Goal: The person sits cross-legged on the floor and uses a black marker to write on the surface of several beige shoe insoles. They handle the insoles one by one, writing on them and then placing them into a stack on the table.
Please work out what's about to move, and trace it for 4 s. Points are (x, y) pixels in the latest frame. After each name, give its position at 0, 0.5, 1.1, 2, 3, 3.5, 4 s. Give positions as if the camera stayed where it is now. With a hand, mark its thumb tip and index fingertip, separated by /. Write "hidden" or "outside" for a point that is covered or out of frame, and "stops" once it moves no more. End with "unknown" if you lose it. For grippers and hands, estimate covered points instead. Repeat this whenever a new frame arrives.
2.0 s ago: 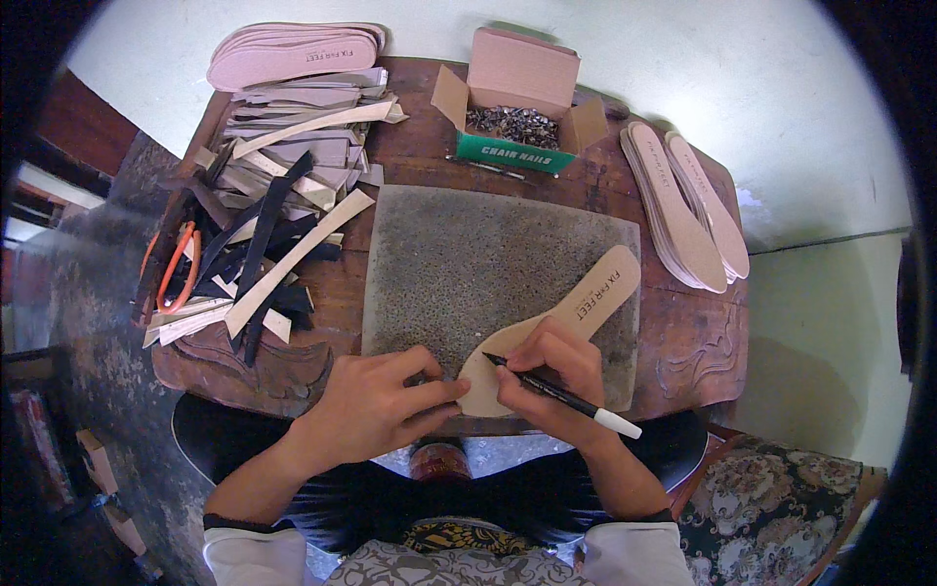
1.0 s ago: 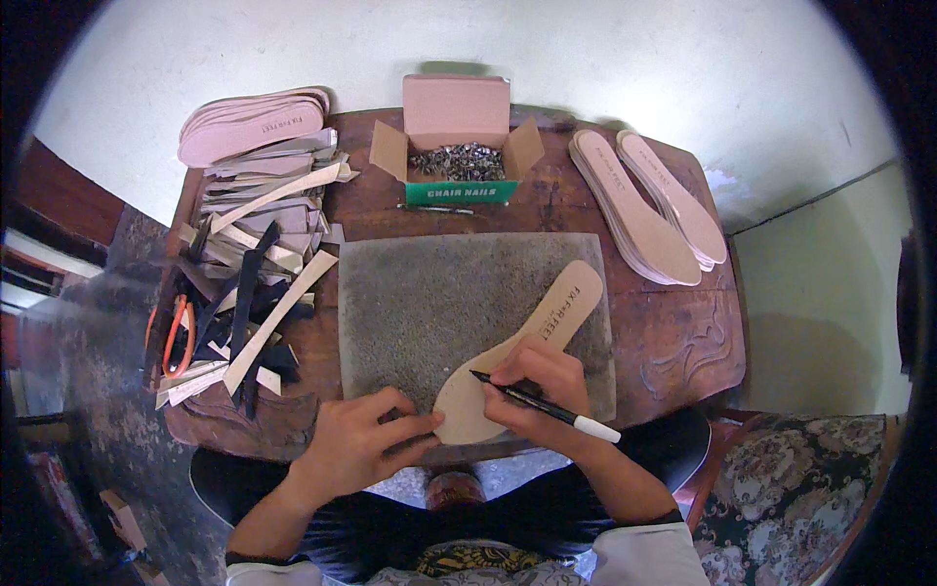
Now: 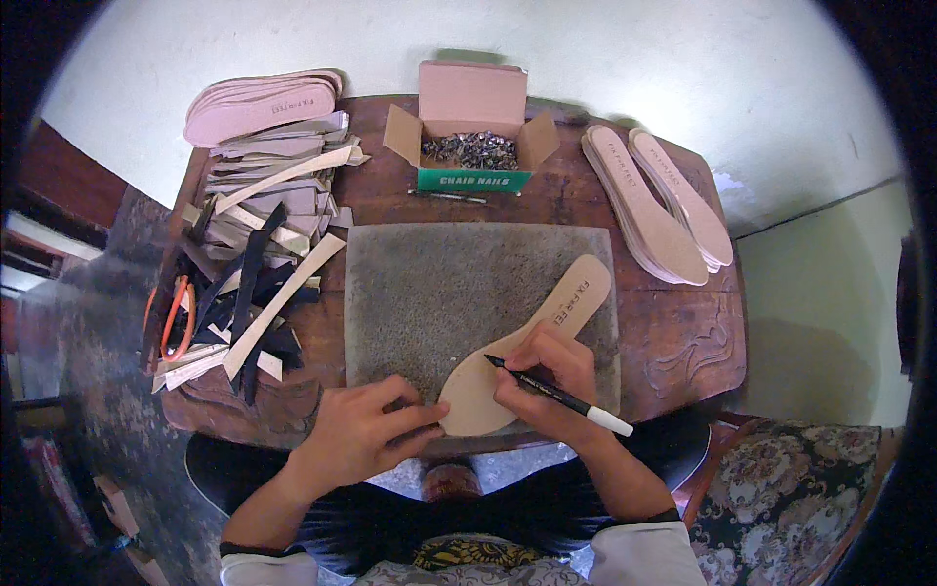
black marker with white cap: (558, 394) (558, 394) (558, 394) (566, 388) (567, 386) (568, 387) (590, 383)
beige shoe insole: (529, 340) (529, 340) (529, 340) (529, 340) (529, 340) (529, 340) (518, 318)
left hand: (433, 436)/(443, 414) (434, 438)/(445, 414) (435, 437)/(446, 414) (433, 438)/(444, 415) (433, 437)/(446, 413) (434, 441)/(445, 414) (432, 407)/(431, 383)
right hand: (500, 374)/(516, 366) (501, 376)/(517, 365) (501, 375)/(515, 365) (507, 371)/(525, 360) (508, 369)/(525, 358) (510, 368)/(527, 359) (523, 372)/(538, 359)

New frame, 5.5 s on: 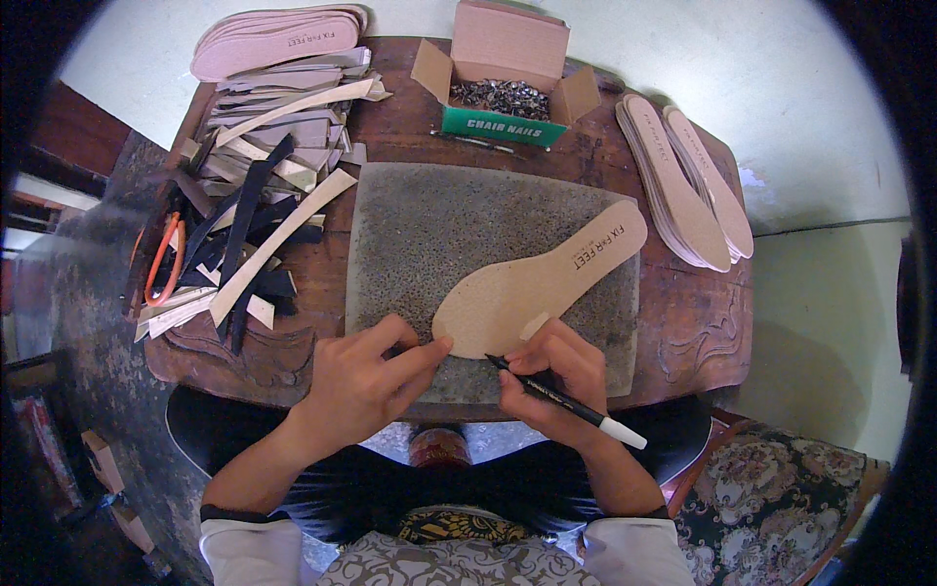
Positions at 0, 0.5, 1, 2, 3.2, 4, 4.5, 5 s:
black marker with white cap: (567, 401) (566, 402) (567, 401) (575, 397) (575, 396) (608, 375) stops
right hand: (505, 378)/(523, 371) (505, 379)/(522, 371) (503, 377)/(520, 368) (511, 376)/(531, 368) (512, 374)/(531, 367) (543, 358)/(563, 344) stops

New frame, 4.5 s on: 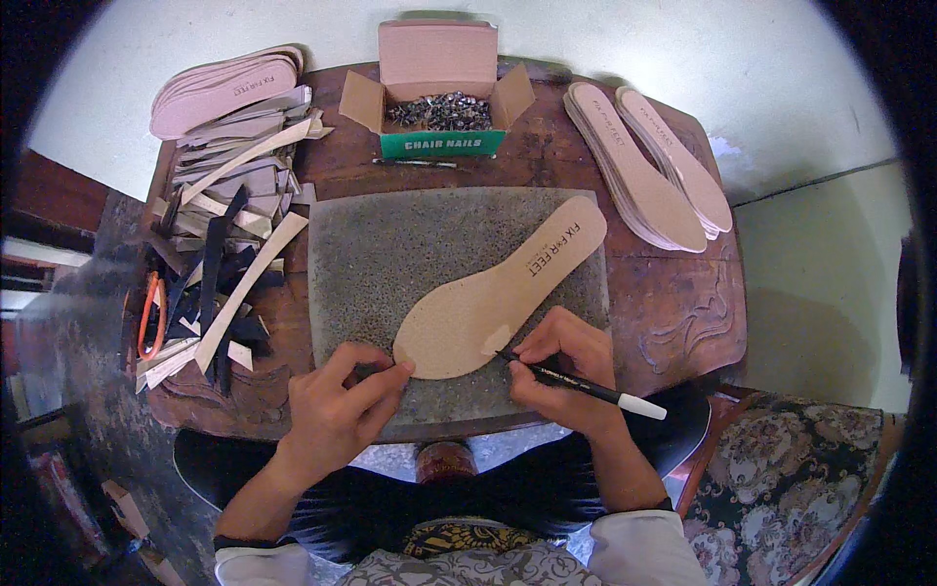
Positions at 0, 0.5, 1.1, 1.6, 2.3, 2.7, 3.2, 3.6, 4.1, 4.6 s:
black marker with white cap: (581, 384) (581, 384) (579, 384) (579, 384) (588, 379) (584, 379) (583, 379) (582, 379) (583, 378) (653, 316)
right hand: (514, 368)/(533, 359) (513, 366)/(533, 358) (513, 366)/(533, 358) (514, 366)/(532, 359) (523, 359)/(543, 354) (519, 360)/(538, 350) (518, 361)/(539, 353) (518, 359)/(538, 351) (518, 357)/(537, 349) (609, 260)/(608, 243)

